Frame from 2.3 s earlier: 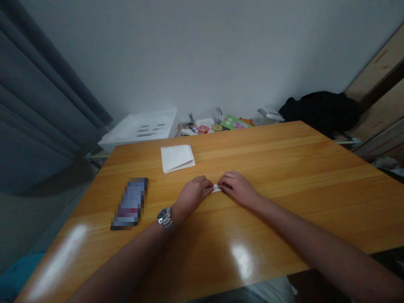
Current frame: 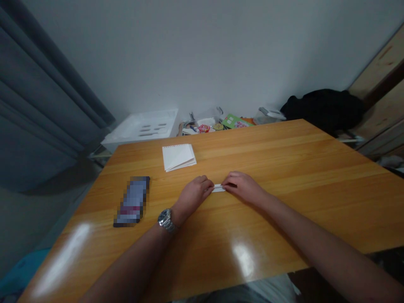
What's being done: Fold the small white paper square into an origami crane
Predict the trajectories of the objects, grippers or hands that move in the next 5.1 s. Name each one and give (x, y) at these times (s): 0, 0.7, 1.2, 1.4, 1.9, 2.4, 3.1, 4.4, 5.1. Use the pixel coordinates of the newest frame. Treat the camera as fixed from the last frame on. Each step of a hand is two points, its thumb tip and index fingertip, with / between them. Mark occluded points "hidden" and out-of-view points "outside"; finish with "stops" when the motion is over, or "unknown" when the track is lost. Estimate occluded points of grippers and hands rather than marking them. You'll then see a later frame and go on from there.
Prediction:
right hand: (224, 186)/(223, 188) (228, 184)/(228, 187) (229, 183)/(229, 186) (229, 182)/(229, 186) (225, 189)/(223, 188) (221, 189)/(220, 189) (222, 187)/(221, 187) (223, 188)/(217, 186) (223, 188)/(216, 181)

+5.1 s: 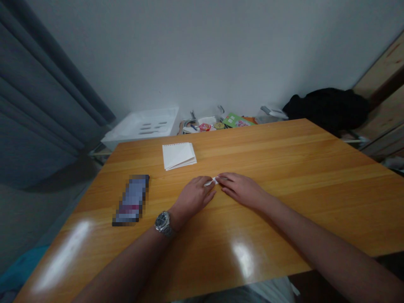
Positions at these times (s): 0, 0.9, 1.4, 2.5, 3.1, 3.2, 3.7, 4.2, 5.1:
left hand: (216, 193)/(217, 185) (213, 192)/(216, 184) (211, 188)/(212, 187) (209, 197)/(211, 193) (218, 199)/(219, 188) (217, 199)/(219, 187) (217, 198)/(219, 188) (217, 198)/(219, 187) (222, 198)/(222, 182)
right hand: (224, 188)/(216, 181) (223, 191)/(216, 179) (223, 193)/(215, 180) (224, 194)/(216, 180) (224, 195)/(216, 180) (223, 196)/(216, 180) (228, 189)/(222, 174) (229, 186)/(227, 169) (223, 191)/(217, 174)

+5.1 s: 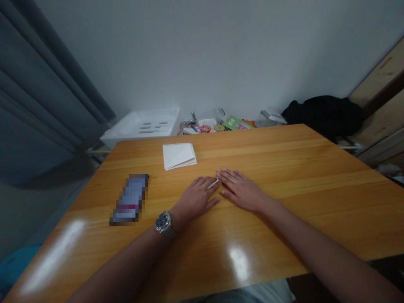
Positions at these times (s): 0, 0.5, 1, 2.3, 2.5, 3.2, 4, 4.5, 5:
small folded white origami paper: (217, 181) (217, 181) (221, 179) (215, 185) (216, 185) (216, 180) (215, 190) (215, 190) (214, 194)
left hand: (221, 199)/(222, 183) (220, 199)/(222, 183) (220, 199)/(221, 184) (213, 190)/(212, 190) (214, 189)/(213, 189) (213, 177)/(212, 175) (217, 183)/(215, 186) (216, 181)/(214, 184) (212, 177)/(209, 181)
right hand: (222, 193)/(216, 176) (222, 194)/(217, 177) (227, 186)/(224, 171) (219, 189)/(216, 188) (219, 187)/(217, 187) (220, 183)/(219, 184) (219, 185)/(219, 185) (217, 189)/(219, 190) (217, 193)/(218, 194)

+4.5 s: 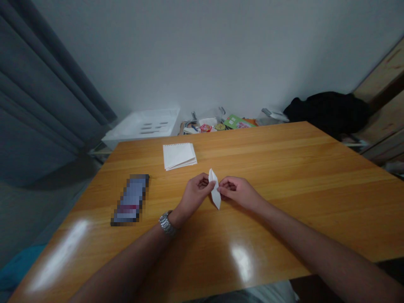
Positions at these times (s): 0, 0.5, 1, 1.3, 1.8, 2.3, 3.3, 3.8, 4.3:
left hand: (217, 181)/(214, 184) (213, 177)/(210, 181) (211, 176)/(208, 180) (211, 175)/(208, 179) (218, 190)/(221, 180) (220, 198)/(224, 183) (217, 192)/(219, 186) (218, 193)/(219, 187) (217, 190)/(215, 190)
right hand: (218, 190)/(219, 190) (217, 193)/(219, 194) (217, 195)/(218, 196) (217, 195)/(217, 195) (224, 185)/(223, 185) (225, 187)/(223, 188) (226, 189)/(220, 186) (223, 188)/(221, 188) (222, 189)/(221, 190)

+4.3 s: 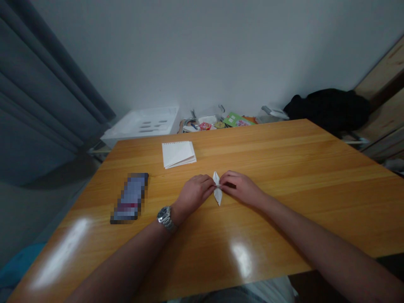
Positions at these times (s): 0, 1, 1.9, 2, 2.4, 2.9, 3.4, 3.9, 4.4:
small folded white origami paper: (218, 189) (216, 189) (216, 180) stops
left hand: (216, 188)/(214, 188) (214, 185)/(212, 183) (214, 186)/(215, 184) (214, 187)/(215, 183) (216, 192)/(217, 182) (218, 195)/(219, 182) stops
right hand: (221, 187)/(220, 187) (220, 185)/(222, 185) (222, 187)/(216, 176) (223, 188)/(216, 176) (223, 188)/(217, 175) (222, 188)/(217, 175) (221, 194)/(214, 176) (221, 187)/(219, 171) (221, 186)/(217, 169)

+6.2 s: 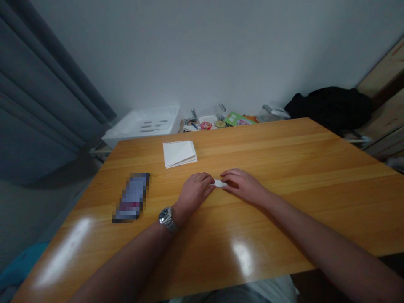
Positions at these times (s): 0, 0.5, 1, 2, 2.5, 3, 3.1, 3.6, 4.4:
left hand: (215, 186)/(213, 185) (216, 187)/(214, 185) (215, 181)/(215, 183) (219, 190)/(224, 185) (218, 190)/(219, 182) (216, 188)/(219, 182) (216, 188)/(220, 181) (218, 188)/(218, 185) (216, 185)/(215, 185)
right hand: (223, 187)/(221, 183) (224, 184)/(223, 185) (224, 182)/(223, 177) (226, 177)/(222, 171) (226, 182)/(222, 181) (224, 188)/(219, 188) (224, 187)/(219, 188) (223, 187)/(219, 186) (221, 186)/(221, 186)

